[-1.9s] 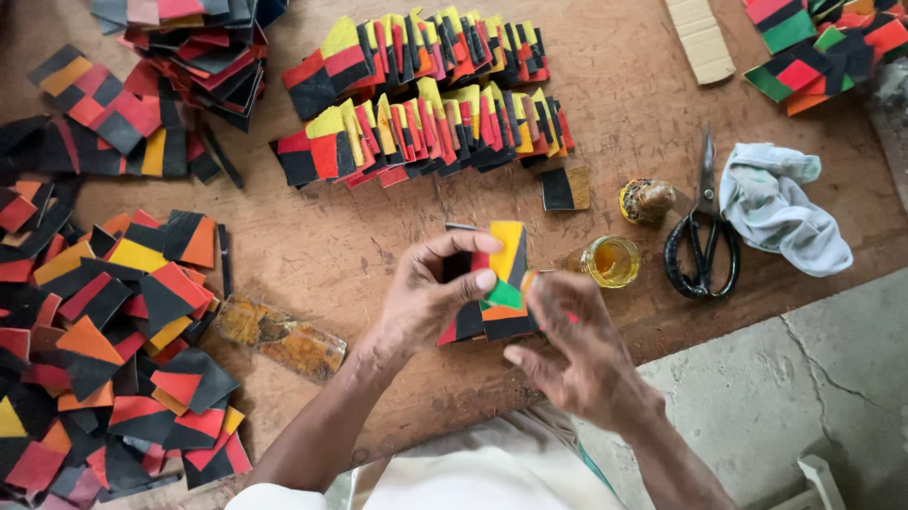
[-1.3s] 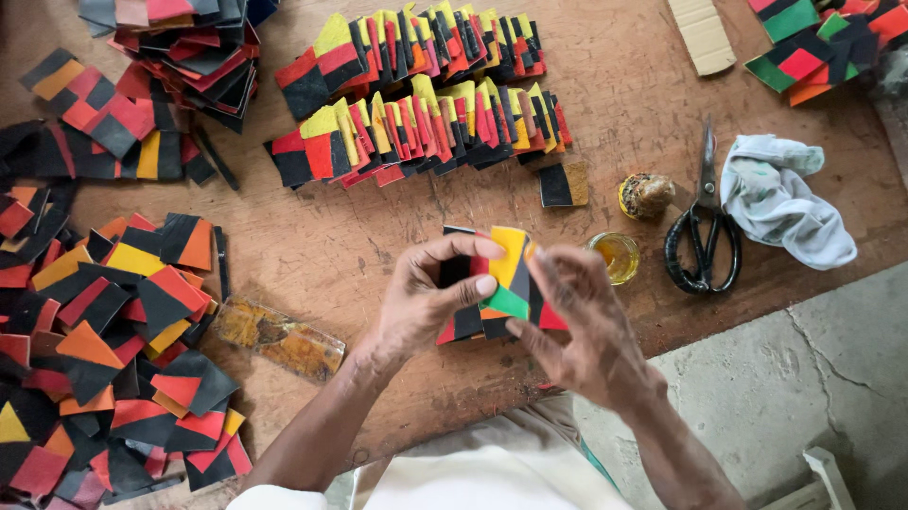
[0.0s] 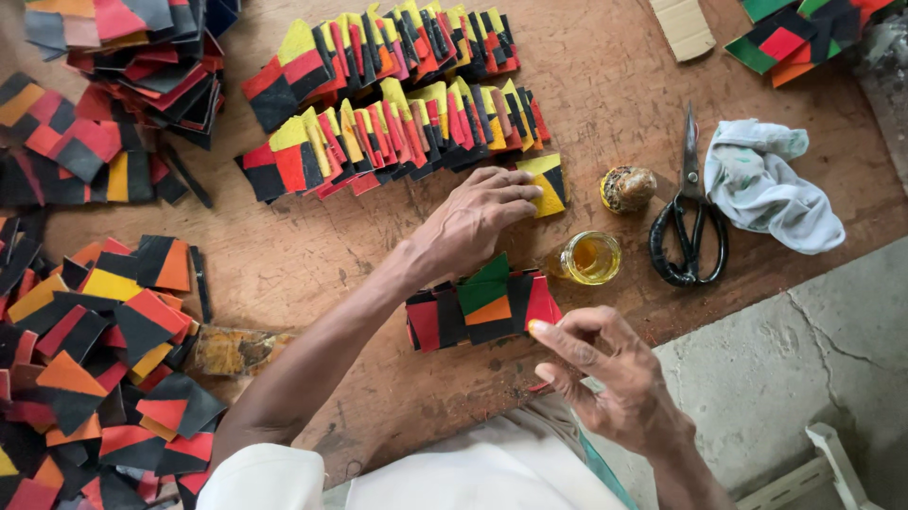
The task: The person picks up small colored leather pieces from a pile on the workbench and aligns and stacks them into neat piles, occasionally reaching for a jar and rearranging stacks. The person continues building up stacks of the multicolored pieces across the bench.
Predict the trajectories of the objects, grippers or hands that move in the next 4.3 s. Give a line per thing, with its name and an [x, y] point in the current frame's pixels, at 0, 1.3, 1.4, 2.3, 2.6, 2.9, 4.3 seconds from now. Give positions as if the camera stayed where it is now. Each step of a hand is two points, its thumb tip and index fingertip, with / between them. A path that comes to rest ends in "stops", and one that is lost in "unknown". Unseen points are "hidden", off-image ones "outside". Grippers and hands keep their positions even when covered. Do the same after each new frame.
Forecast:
black leather piece with pinkish-red band: [434, 319] [447, 311] [444, 313] [449, 307] [431, 310] [454, 305] [458, 267]
left hand: [494, 225]/[534, 209] [446, 335]/[437, 312] [445, 338]/[433, 314] [441, 326]/[445, 313] [443, 319]/[434, 286] [461, 310]/[457, 269] [461, 273]/[450, 222]
right hand: [540, 371]/[537, 326] [591, 302]/[594, 255] [605, 303]/[605, 258] [508, 351]/[502, 270] [508, 357]/[503, 273] [500, 379]/[508, 280] [488, 393]/[485, 330]

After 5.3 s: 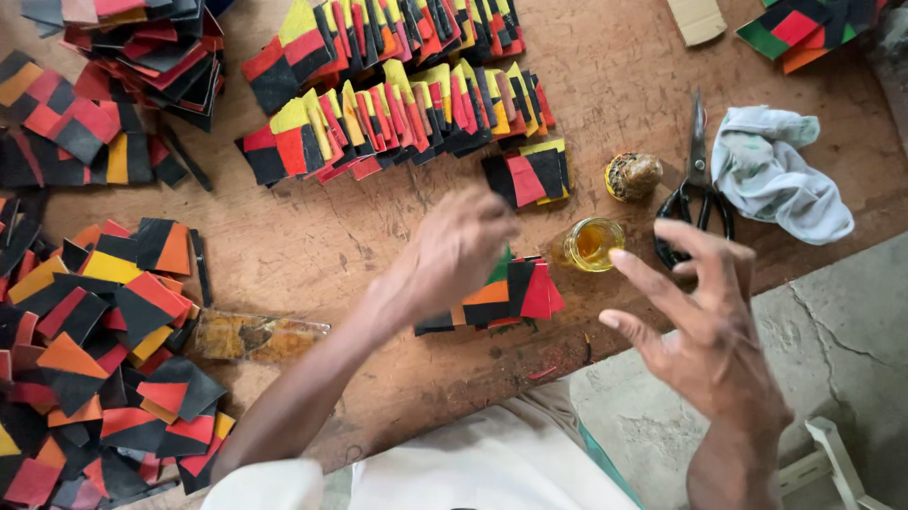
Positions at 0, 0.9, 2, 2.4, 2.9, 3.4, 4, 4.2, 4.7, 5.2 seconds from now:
red, black and orange leather piece with green/yellow tip: [497, 290] [484, 280] [468, 265] [455, 254] [446, 242] [520, 190] [519, 182] stops
black and tan leather piece: [440, 320] [440, 320] [440, 320] [440, 320] [440, 320] [440, 320] [440, 320] [440, 320] [450, 311] [450, 286]
left hand: [500, 242]/[517, 229] [493, 299]/[489, 261] [478, 268]/[478, 228] [463, 254]/[460, 216] [449, 243]/[449, 210] [515, 219]/[531, 198] [485, 223]/[523, 195] [448, 275]/[461, 262] [447, 313]/[449, 289] [453, 282]/[436, 262]
right hand: [605, 319]/[613, 263] [618, 306]/[615, 263] [519, 332]/[527, 279] [495, 356]/[500, 305] [492, 350]/[494, 303] [555, 350]/[564, 308] [607, 312]/[619, 260] [607, 305]/[607, 247] [603, 287]/[602, 242] [667, 304]/[755, 263]

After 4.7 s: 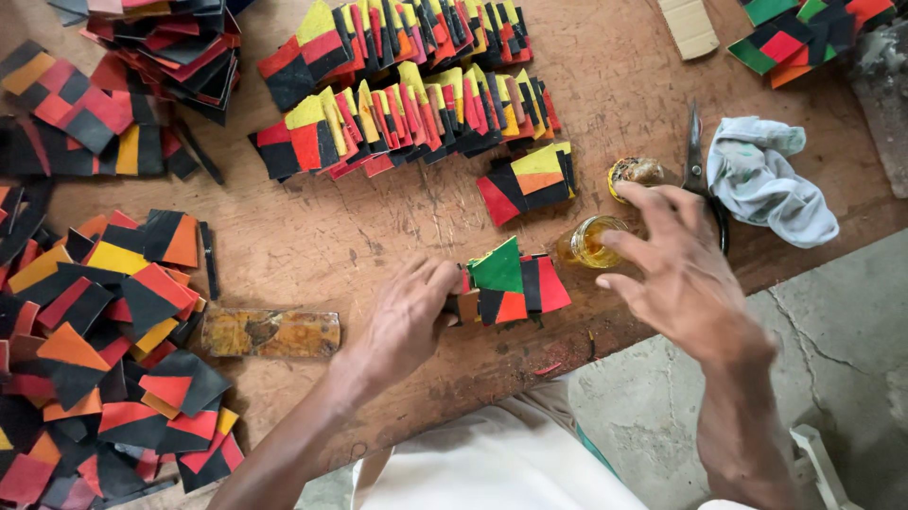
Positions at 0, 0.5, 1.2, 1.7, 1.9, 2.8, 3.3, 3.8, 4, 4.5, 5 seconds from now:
black and tan leather piece: [461, 305] [463, 279] [475, 275] [469, 270] [483, 286] [535, 183] [526, 180] stops
red and black leather piece with green/yellow triangle: [504, 282] [504, 282] [504, 282] [504, 282] [504, 282] [504, 282] [504, 282] [504, 282] [511, 291] [481, 278] [484, 282]
left hand: [451, 313]/[454, 288] [460, 280]/[442, 261] [471, 288]/[467, 252] [466, 282]/[461, 247] [479, 298]/[475, 260] [516, 204]/[541, 191] [506, 281]/[509, 237] [493, 299]/[520, 254] [506, 310]/[520, 290] [484, 291]/[485, 253] [487, 289]/[494, 247]
right hand: [604, 288]/[604, 244] [672, 299]/[756, 258] [501, 343]/[506, 276] [494, 376]/[500, 297] [492, 336]/[511, 244] [545, 374]/[541, 318] [566, 348]/[588, 285] [603, 300]/[604, 240] [588, 291]/[592, 239] [613, 307]/[619, 268] [512, 353]/[535, 261]

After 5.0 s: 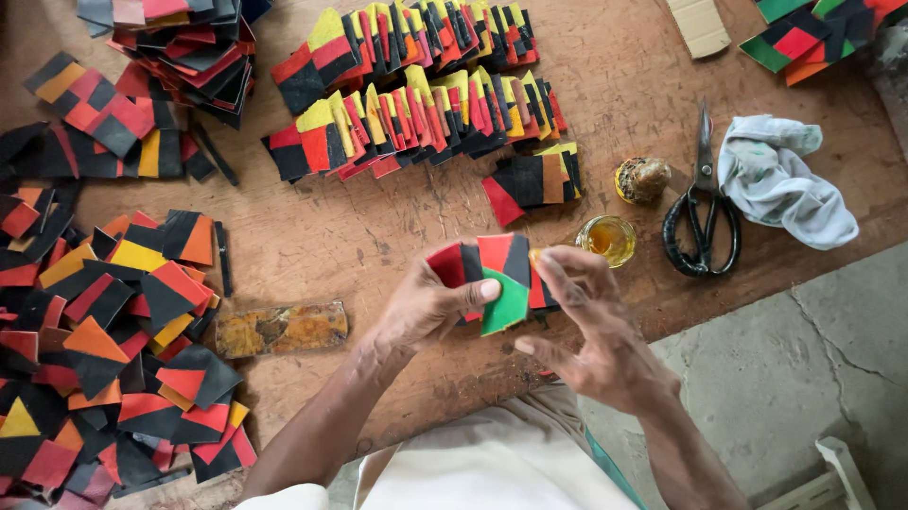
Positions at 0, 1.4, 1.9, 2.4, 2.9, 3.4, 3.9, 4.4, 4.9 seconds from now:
red and black leather piece with green/yellow triangle: [485, 280] [473, 258] [471, 231] [529, 192] [521, 186] stops
black leather piece with red edge strip: [453, 298] [453, 298] [453, 298] [453, 298] [453, 298] [453, 298] [463, 298] [455, 295] [476, 286]
left hand: [493, 289]/[500, 247] [487, 264]/[488, 231] [477, 235]/[472, 203] [520, 235]/[547, 199] [477, 234]/[535, 208] [451, 310]/[446, 262] [456, 309]/[448, 289] [458, 288]/[455, 260] [473, 277]/[475, 248]
right hand: [517, 354]/[539, 260] [499, 344]/[521, 262] [503, 358]/[519, 293] [547, 356]/[552, 302] [606, 313]/[609, 252] [610, 299]/[611, 252] [650, 303]/[665, 266] [540, 366]/[547, 295] [495, 362]/[508, 286]

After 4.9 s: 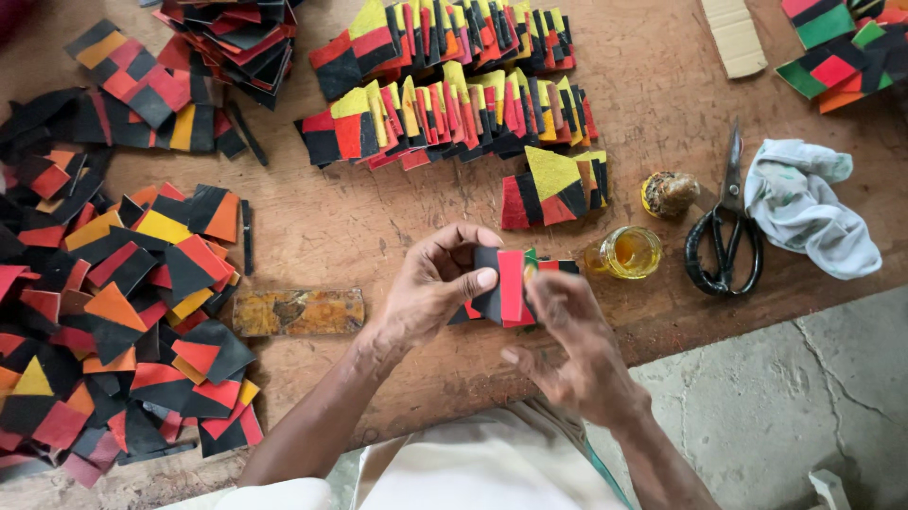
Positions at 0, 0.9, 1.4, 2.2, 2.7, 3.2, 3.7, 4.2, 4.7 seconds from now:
black leather piece with red edge strip: [498, 285] [503, 280] [508, 264] [510, 209] [550, 191] stops
red and black leather piece with green/yellow patch: [527, 289] [527, 289] [527, 289] [527, 289] [527, 289] [527, 289] [533, 290] [522, 267] [514, 278]
left hand: [491, 277]/[495, 248] [499, 270]/[498, 239] [500, 259]/[506, 229] [514, 221]/[521, 212] [518, 231]/[547, 218] [525, 313]/[539, 266] [531, 307]/[544, 284] [523, 293]/[516, 243] [514, 277]/[509, 245]
right hand: [504, 362]/[528, 288] [497, 341]/[537, 254] [521, 359]/[564, 278] [520, 393]/[525, 326] [619, 344]/[641, 281] [616, 312]/[623, 257] [641, 312]/[641, 265] [682, 309]/[740, 274] [531, 355]/[573, 258]

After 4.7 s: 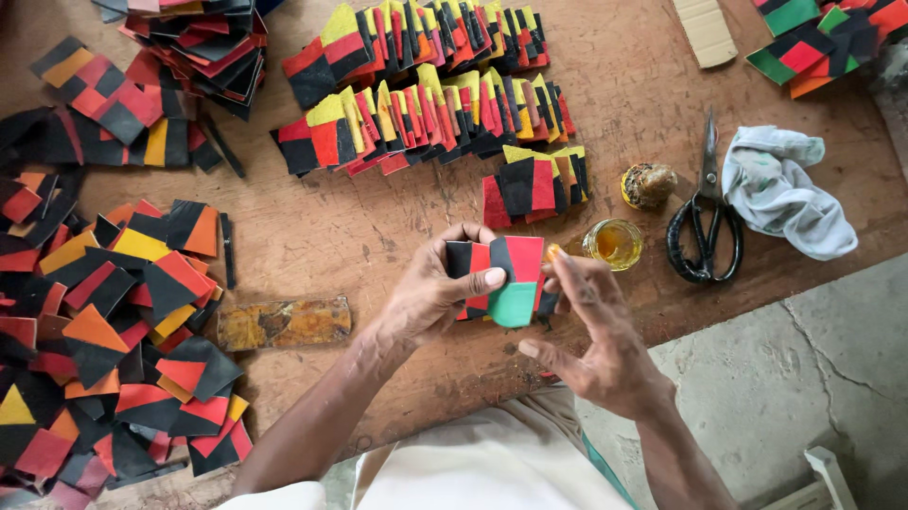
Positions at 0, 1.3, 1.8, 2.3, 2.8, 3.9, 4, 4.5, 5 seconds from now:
red and black leather piece with green/yellow patch: [499, 278] [482, 253] [517, 198] [513, 189] stops
black leather piece with bright red center stripe: [457, 293] [457, 293] [457, 293] [457, 293] [466, 291] [469, 284] [466, 282] [481, 294] [472, 274]
left hand: [500, 276]/[494, 245] [477, 249]/[475, 216] [503, 231]/[519, 218] [460, 239]/[518, 223] [449, 315]/[453, 265] [464, 298]/[443, 258] [467, 290]/[451, 261] [483, 297]/[484, 270] [480, 278]/[479, 250]
right hand: [522, 353]/[557, 255] [502, 340]/[527, 278] [559, 354]/[564, 308] [615, 317]/[619, 258] [599, 294]/[601, 251] [614, 362]/[660, 294] [543, 373]/[559, 280] [502, 365]/[516, 263] [491, 377]/[497, 314]

